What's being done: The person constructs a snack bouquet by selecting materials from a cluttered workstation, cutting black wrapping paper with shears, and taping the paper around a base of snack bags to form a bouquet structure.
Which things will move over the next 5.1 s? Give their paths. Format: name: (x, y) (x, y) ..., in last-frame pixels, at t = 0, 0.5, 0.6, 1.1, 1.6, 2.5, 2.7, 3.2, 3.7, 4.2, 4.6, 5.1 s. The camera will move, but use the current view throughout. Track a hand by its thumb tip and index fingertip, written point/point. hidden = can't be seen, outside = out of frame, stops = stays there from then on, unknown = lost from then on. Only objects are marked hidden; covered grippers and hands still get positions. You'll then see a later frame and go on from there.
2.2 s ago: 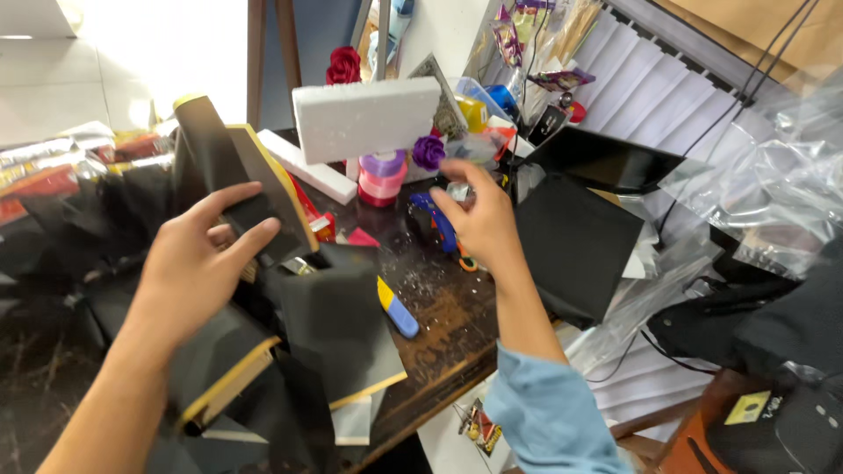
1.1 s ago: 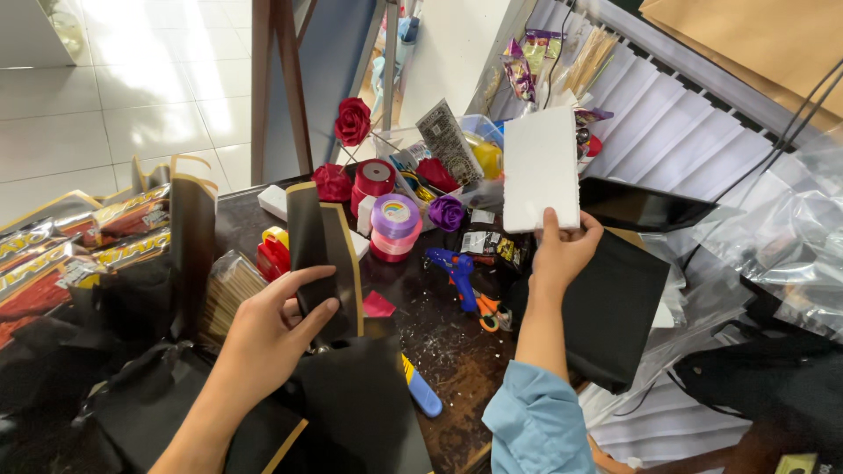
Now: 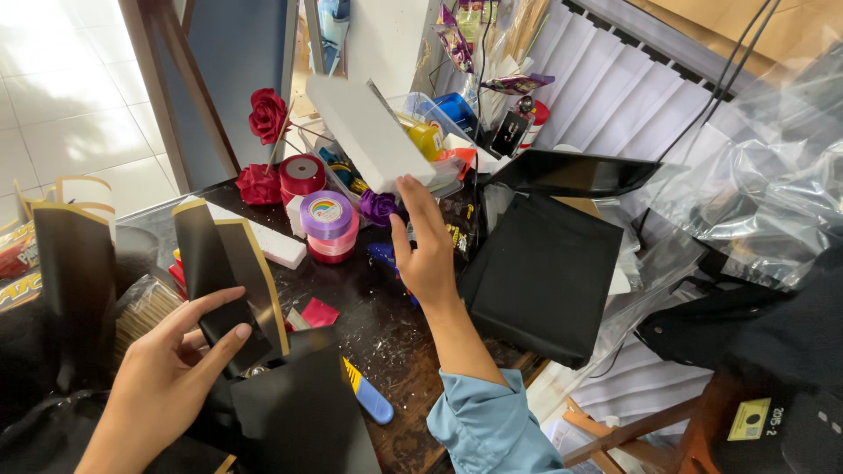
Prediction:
folded black paper with gold border: (230, 279) (231, 280) (229, 278) (234, 280) (238, 282) (223, 276) (192, 271) (170, 265) (217, 271) (269, 233) (286, 202) (295, 207)
white foam block: (371, 134) (364, 153) (364, 153) (364, 153) (364, 153) (371, 128) (249, 217) (224, 210) stops
black snack packet with white label: (458, 234) (434, 229) (436, 229) (404, 236) (422, 243) (419, 234) stops
blue glue gun: (386, 258) (386, 258) (386, 258) (397, 270) (377, 310) stops
flat gray patterned packet: (372, 123) (372, 123) (372, 123) (372, 123) (372, 123) (372, 123) (372, 123) (372, 123) (372, 123) (372, 123) (472, 110) (358, 170)
clear plastic tub of craft supplies: (345, 171) (345, 171) (345, 171) (345, 171) (345, 171) (345, 171) (345, 171) (345, 171) (366, 180) (376, 184) stops
dark red satin ribbon piece: (355, 163) (355, 163) (355, 163) (355, 163) (355, 163) (355, 163) (355, 163) (355, 163) (355, 163) (355, 163) (355, 163) (376, 170)
left hand: (242, 334)/(245, 297) (246, 333)/(248, 296) (245, 332)/(247, 296) (248, 334)/(249, 297) (250, 336)/(251, 299) (250, 336)/(242, 291) (240, 332)/(203, 280) (208, 313)/(188, 268) (240, 331)/(227, 282) (306, 314)/(284, 245) (323, 258)/(303, 206) (339, 268)/(310, 211)
right hand: (393, 218)/(398, 182) (456, 226)/(461, 216) (445, 252)/(452, 218) (420, 250)/(417, 239) (436, 248)/(438, 246) (411, 221)/(430, 205) (324, 273)/(330, 250) (399, 193)/(392, 202) (398, 223)/(397, 217) (436, 203)/(452, 197) (476, 167)/(481, 185) (374, 232)/(382, 209)

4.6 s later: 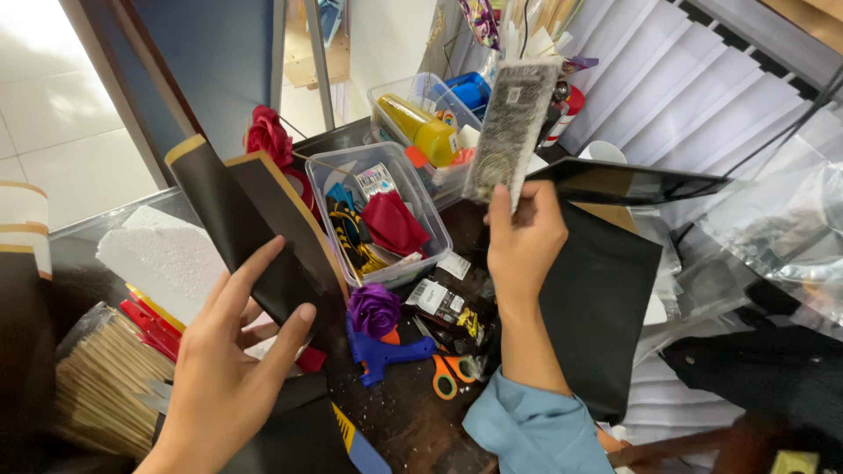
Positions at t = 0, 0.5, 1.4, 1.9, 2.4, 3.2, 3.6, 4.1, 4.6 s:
folded black paper with gold border: (258, 237) (272, 239) (271, 237) (260, 229) (245, 230) (285, 245) (382, 312) (378, 293) (245, 246)
flat gray patterned packet: (511, 132) (352, 198) (351, 200) (348, 215) stops
yellow plastic case: (420, 129) (420, 129) (420, 129) (420, 129) (455, 131) (422, 139) stops
dark red satin ribbon piece: (393, 222) (399, 212) (408, 195) (412, 204) stops
orange ribbon strip: (441, 157) (441, 157) (441, 157) (455, 149) (469, 142) (469, 177) stops
black fabric-like sheet: (599, 305) (599, 305) (599, 305) (599, 305) (599, 305) (599, 305) (599, 305) (626, 267) (599, 276)
left hand: (306, 309)/(282, 240) (327, 318)/(293, 239) (325, 311)/(289, 239) (316, 308)/(278, 232) (302, 308)/(261, 231) (335, 335)/(307, 253) (382, 416)/(394, 330) (380, 394)/(385, 309) (268, 297)/(259, 247)
right hand: (502, 187)/(507, 207) (373, 255)/(384, 223) (386, 242)/(383, 242) (447, 191)/(450, 178) (494, 136)/(503, 123) (487, 187)/(484, 179) (499, 382)/(519, 317) (631, 334)/(641, 295) (429, 325)/(443, 270)

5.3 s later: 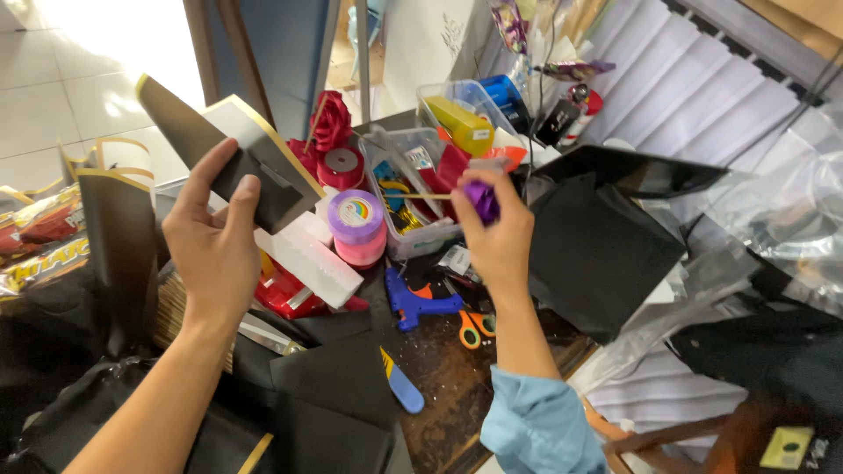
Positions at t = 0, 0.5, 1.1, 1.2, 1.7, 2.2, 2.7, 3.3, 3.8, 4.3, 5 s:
folded black paper with gold border: (234, 155) (324, 193) (346, 198) (349, 197) (343, 198) (342, 198) (342, 197) (346, 200) (344, 198) stops
purple ribbon rose on a stick: (479, 201) (442, 263) stops
flat gray patterned packet: (402, 171) (402, 171) (402, 171) (402, 171) (402, 171) (402, 171) (402, 171) (402, 171) (503, 94) (444, 120) (444, 120)
yellow plastic case: (460, 125) (460, 125) (494, 109) (501, 106) stops
dark red satin ribbon piece: (448, 169) (448, 169) (448, 169) (448, 169) (448, 169) (448, 169) (448, 169) (448, 169) (448, 169) (448, 169) (457, 194)
orange ribbon strip: (501, 155) (501, 155) (501, 155) (501, 155) (501, 155) (495, 129) (524, 116) (495, 175) stops
green ribbon strip: hidden hidden hidden hidden hidden (492, 148) (513, 140) (520, 143) stops
white spool of gold twist tie: hidden hidden hidden hidden hidden hidden hidden hidden hidden (422, 208) (439, 172)
left hand: (293, 207)/(289, 170) (336, 233)/(337, 199) (352, 239)/(352, 202) (355, 240)/(355, 202) (350, 240)/(349, 203) (349, 241)/(347, 203) (349, 244)/(347, 203) (362, 250)/(355, 204) stops
right hand: (451, 192)/(461, 175) (473, 213)/(436, 188) (514, 120)/(525, 101) (518, 128)/(535, 100) (490, 142)/(478, 145) (501, 135)/(503, 141) (542, 121)/(541, 120) (409, 204)/(411, 170) (496, 132)/(503, 106) (440, 201)/(439, 203) (464, 161)/(465, 166)

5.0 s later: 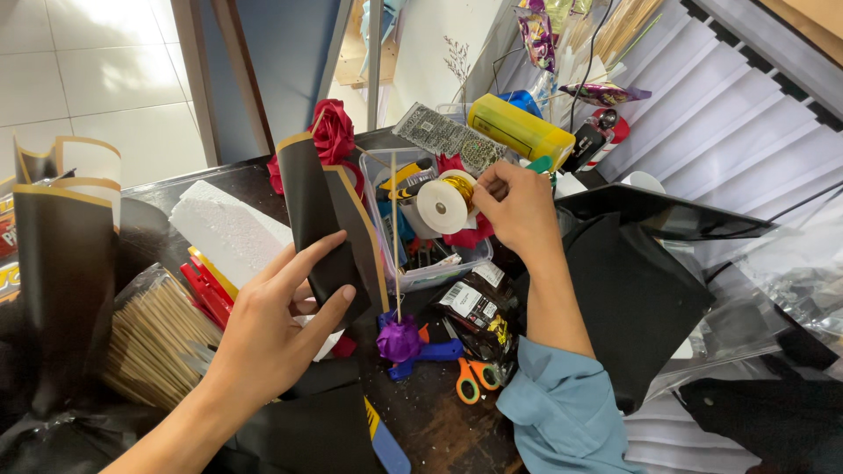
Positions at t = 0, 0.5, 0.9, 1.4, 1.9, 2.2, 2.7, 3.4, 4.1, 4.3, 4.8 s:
folded black paper with gold border: (329, 230) (327, 229) (324, 229) (269, 196) (121, 306) outside (67, 470) outside outside stops
white foam block: (229, 240) (229, 240) (229, 240) (229, 240) (229, 240) (229, 240) (229, 240) (229, 240) (280, 269) (276, 272) (239, 233)
dark red satin ribbon piece: (465, 226) (456, 224) (476, 185) stops
white spool of gold twist tie: (447, 201) (450, 185) (428, 236) stops
flat black wrapping paper sheet: (306, 428) (306, 428) (306, 428) (306, 428) (306, 428) (300, 473) outside outside outside outside outside
left hand: (349, 292)/(342, 234) (348, 293)/(341, 233) (341, 289)/(338, 234) (289, 241)/(284, 189) (149, 371)/(143, 301) (54, 467)/(28, 400) outside outside outside outside outside
right hand: (475, 189)/(476, 196) (484, 173)/(485, 183) (444, 237)/(451, 243) (431, 258)/(436, 255) (384, 363)/(393, 342) (323, 431)/(329, 362) outside outside (250, 367)/(292, 323) (251, 373)/(292, 330) outside/(261, 455)

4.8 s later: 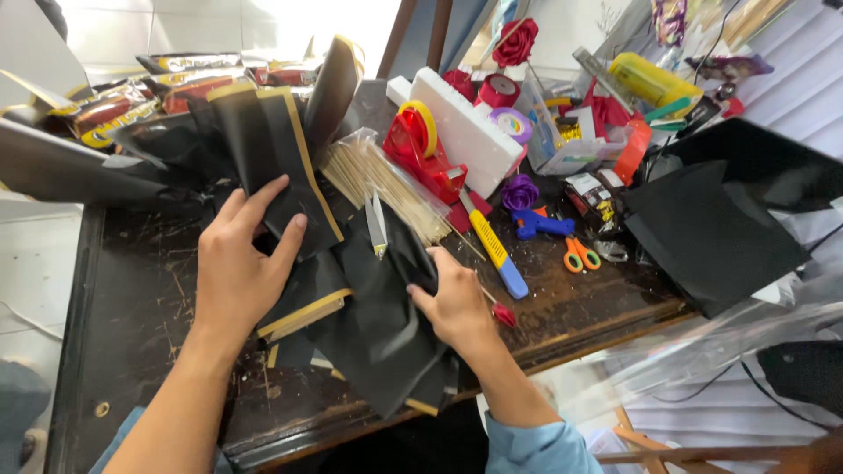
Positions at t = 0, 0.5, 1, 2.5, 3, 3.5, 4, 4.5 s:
folded black paper with gold border: (274, 165) (277, 161) (279, 166) (282, 170) (293, 170) (310, 179) (377, 213) (597, 250)
flat black wrapping paper sheet: (389, 316) (508, 179) (488, 206) stops
gold-handled shears: (379, 241) (379, 241) (397, 250) (487, 174) (459, 188) (468, 197) (477, 224) (657, 262)
left hand: (297, 221)/(286, 178) (299, 219)/(289, 179) (297, 222)/(291, 178) (296, 225)/(292, 182) (305, 224)/(301, 180) (323, 236)/(319, 190) (379, 276)/(381, 226) (592, 292)/(606, 255)
right hand: (409, 290)/(424, 255) (552, 170)/(569, 180) (397, 265)/(414, 272) (498, 159)/(484, 145) (463, 170)/(452, 177) (490, 176)/(461, 163) (491, 246)/(484, 212) (658, 276)/(679, 261)

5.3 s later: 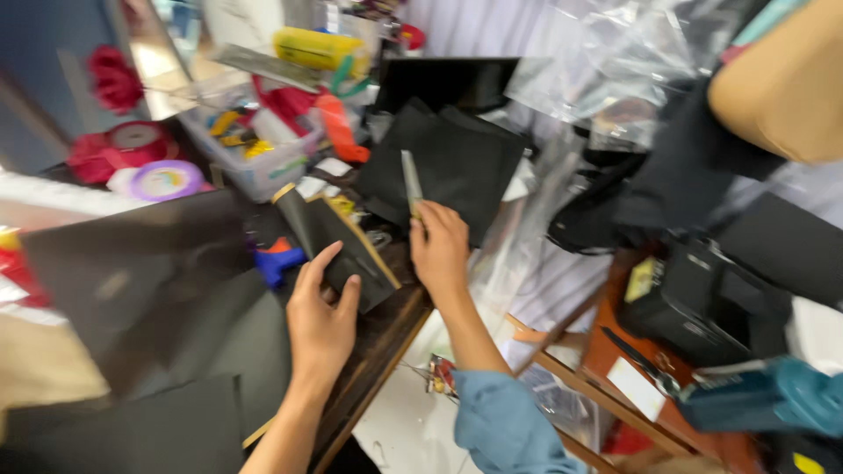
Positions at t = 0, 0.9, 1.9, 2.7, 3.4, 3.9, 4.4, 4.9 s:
folded black paper with gold border: (336, 244) outside outside outside outside outside outside outside
gold-handled shears: (415, 200) (425, 225) stops
left hand: (351, 278)/(338, 242) outside outside outside outside outside outside outside
right hand: (413, 221)/(414, 207) outside outside outside outside outside outside outside

